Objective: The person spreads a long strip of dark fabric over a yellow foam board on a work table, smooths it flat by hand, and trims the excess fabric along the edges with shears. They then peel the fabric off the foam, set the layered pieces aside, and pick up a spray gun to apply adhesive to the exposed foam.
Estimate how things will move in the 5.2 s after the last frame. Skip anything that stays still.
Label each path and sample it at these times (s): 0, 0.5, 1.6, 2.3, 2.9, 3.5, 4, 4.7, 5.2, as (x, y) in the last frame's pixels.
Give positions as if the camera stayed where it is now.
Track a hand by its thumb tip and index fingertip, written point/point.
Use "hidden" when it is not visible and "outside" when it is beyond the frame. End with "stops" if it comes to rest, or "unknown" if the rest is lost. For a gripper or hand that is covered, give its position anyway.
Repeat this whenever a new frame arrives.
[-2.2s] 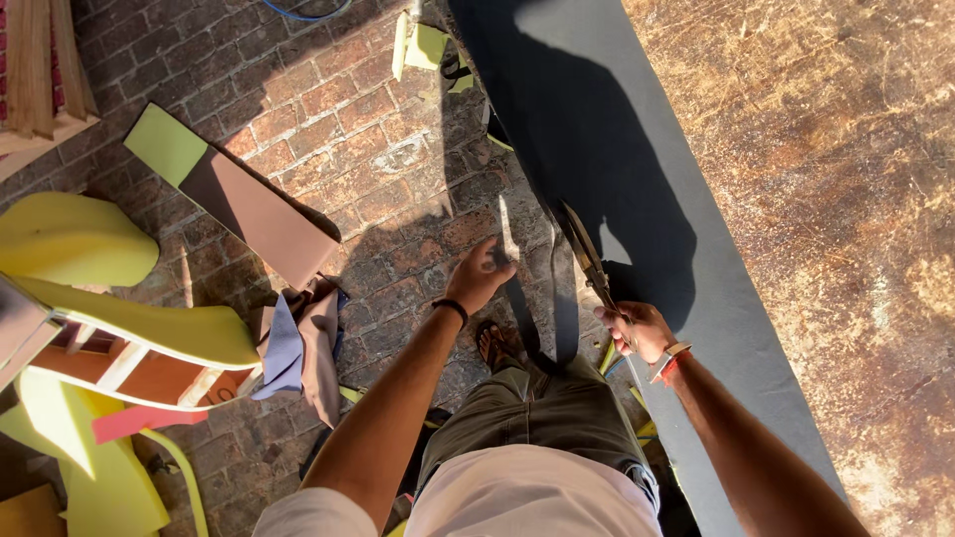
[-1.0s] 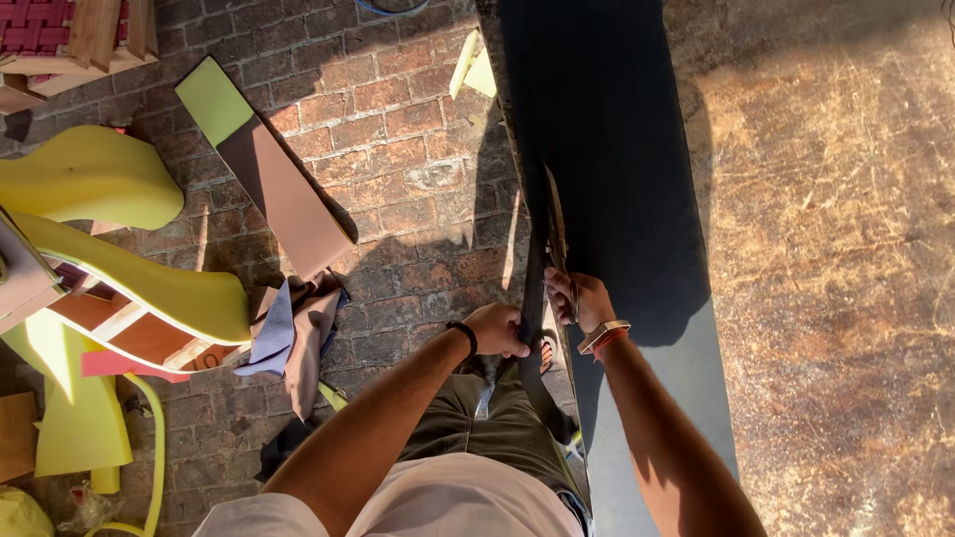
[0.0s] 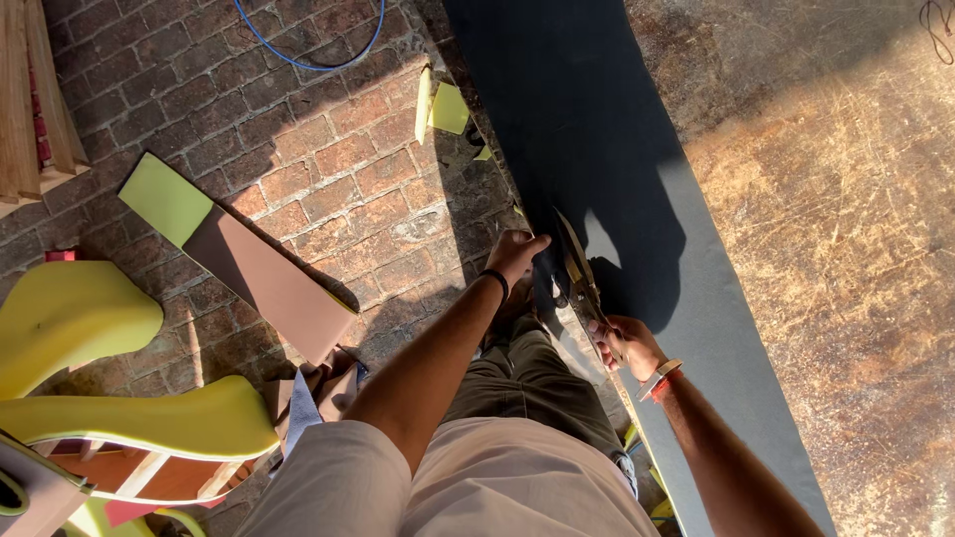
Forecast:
large dark-bladed shears: (585, 289) (575, 269) (494, 85) (516, 128) (459, 31) outside outside outside outside
narrow black fabric offcut: (543, 283) (539, 273) (495, 226) (453, 130) (447, 90) (420, 72) (358, 22) outside outside
left hand: (553, 235)/(538, 246) (540, 260)/(534, 245) (481, 268)/(476, 261) (484, 82)/(462, 50) (445, 106)/(448, 91) (399, 118)/(406, 102) outside/(337, 3) outside outside
right hand: (590, 323)/(597, 338) (577, 299)/(581, 317) (486, 109)/(502, 136) (520, 161)/(517, 171) (460, 60)/(472, 85) outside (437, 6)/(435, 29) outside outside

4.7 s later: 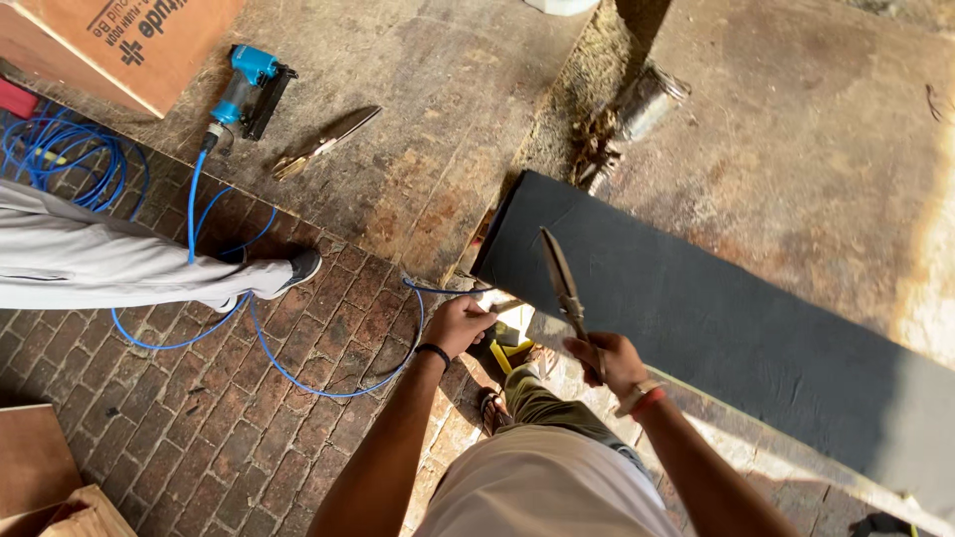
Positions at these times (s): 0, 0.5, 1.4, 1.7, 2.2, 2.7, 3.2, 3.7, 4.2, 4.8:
large dark-bladed shears: (569, 295) (457, 180) (443, 199) stops
foam strip covered in black and brown fabric: (746, 336) (746, 336) (746, 336) (746, 336) (746, 336) (746, 336) (746, 336) (746, 336) (746, 336) outside
narrow black fabric offcut: (495, 331) (466, 294) (553, 399) (605, 530) outside outside outside outside hidden hidden
left hand: (492, 319)/(482, 321) (454, 290)/(452, 283) (524, 401)/(550, 341) (547, 496)/(557, 482) outside outside outside outside outside (736, 393)/(705, 396)
right hand: (566, 338)/(572, 355) (449, 209)/(462, 205) (575, 430)/(585, 409) outside outside outside outside outside outside outside/(938, 526)

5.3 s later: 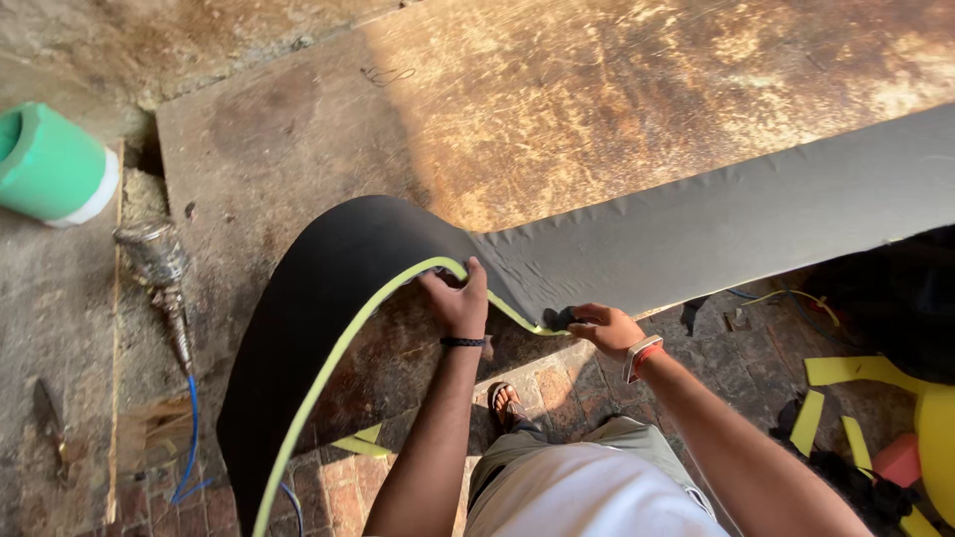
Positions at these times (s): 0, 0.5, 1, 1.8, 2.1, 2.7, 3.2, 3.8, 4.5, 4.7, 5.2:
foam strip covered in black and brown fabric: (537, 276) (772, 193) (856, 197) (906, 211) (922, 335) outside outside outside outside outside outside
left hand: (475, 261)/(445, 259) (767, 255)/(773, 238) (719, 302)/(715, 258) (627, 228)/(600, 218) (696, 209)/(683, 193) outside outside outside outside outside outside
right hand: (573, 328)/(575, 308) (804, 238)/(833, 200) (857, 235)/(843, 239) (901, 255)/(887, 269) (949, 423)/(933, 426) outside outside outside outside outside outside

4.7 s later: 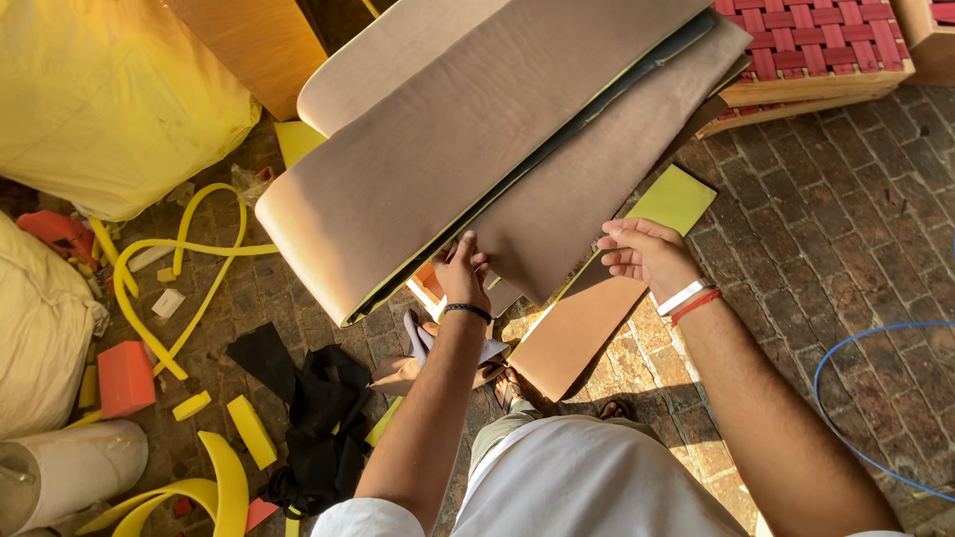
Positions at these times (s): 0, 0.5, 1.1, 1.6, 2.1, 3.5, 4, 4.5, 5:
foam strip covered in black and brown fabric: (477, 134) (470, 167) stops
yellow foam strip with brown backing: (597, 298) (597, 298) (597, 298) (597, 298) (597, 298) (597, 298) (601, 326) (723, 363) outside
left hand: (466, 232)/(459, 237) (612, 276)/(646, 257) (723, 369)/(723, 399) (877, 413)/(849, 364) (884, 412)/(842, 361) (571, 403)/(567, 401) (545, 381)/(529, 388) (685, 440)/(690, 442) (823, 530)/outside
right hand: (617, 231)/(607, 230) (658, 262)/(623, 256) (750, 299)/(722, 327) (884, 326)/(849, 349) (871, 322)/(846, 343) (658, 405)/(651, 404) (623, 411)/(617, 409) (689, 437)/(691, 435) outside

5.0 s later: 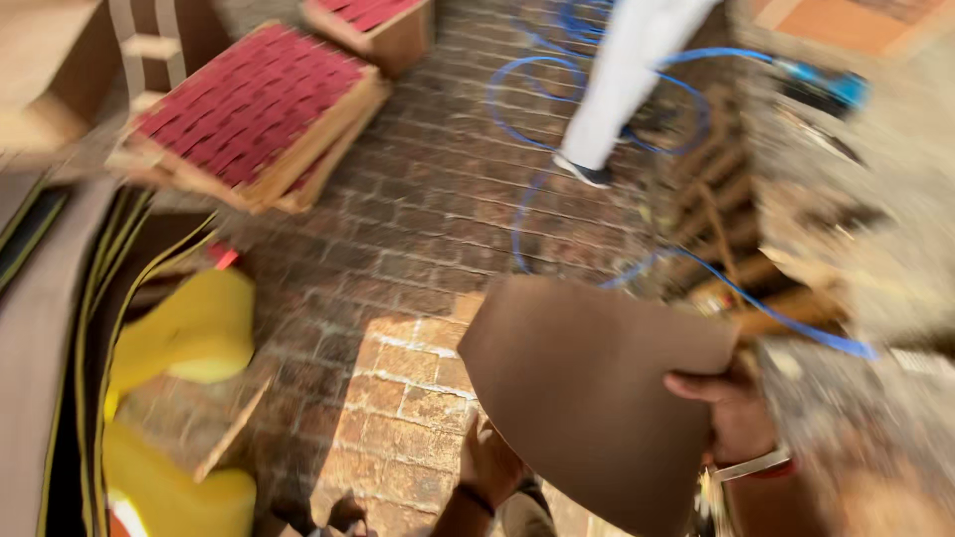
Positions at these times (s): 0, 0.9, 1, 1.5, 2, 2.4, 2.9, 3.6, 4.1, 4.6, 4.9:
yellow foam strip with brown backing: (597, 388) outside outside outside outside outside outside outside outside outside outside
left hand: (486, 402)/(528, 394) outside outside outside outside outside/(698, 484) outside outside outside outside outside
right hand: (679, 388)/(673, 346) outside outside outside outside outside unknown

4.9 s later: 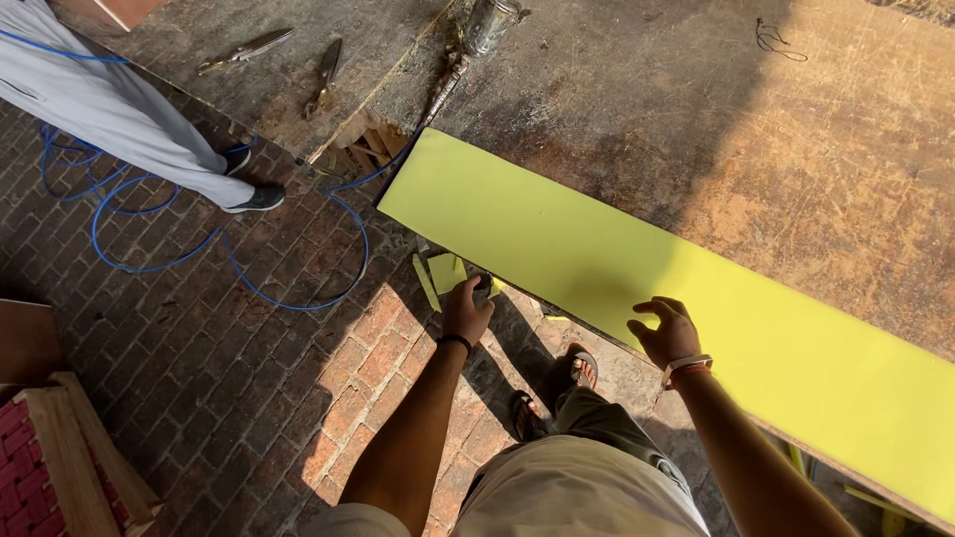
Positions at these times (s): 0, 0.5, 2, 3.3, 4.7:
metal adhesive spray gun: (477, 37) (477, 37) (478, 34) (630, 260) (535, 279)
blue air hose: (364, 246) (364, 246) (375, 230) (448, 342) (438, 364)
left hand: (498, 296)/(483, 269) (425, 233)/(424, 223) (454, 144)/(452, 127) (376, 303)/(377, 287) (373, 306)/(378, 289)
right hand: (628, 321)/(635, 306) (492, 199)/(496, 187) (452, 155)/(483, 151) (576, 292)/(608, 277) (502, 327)/(534, 315)

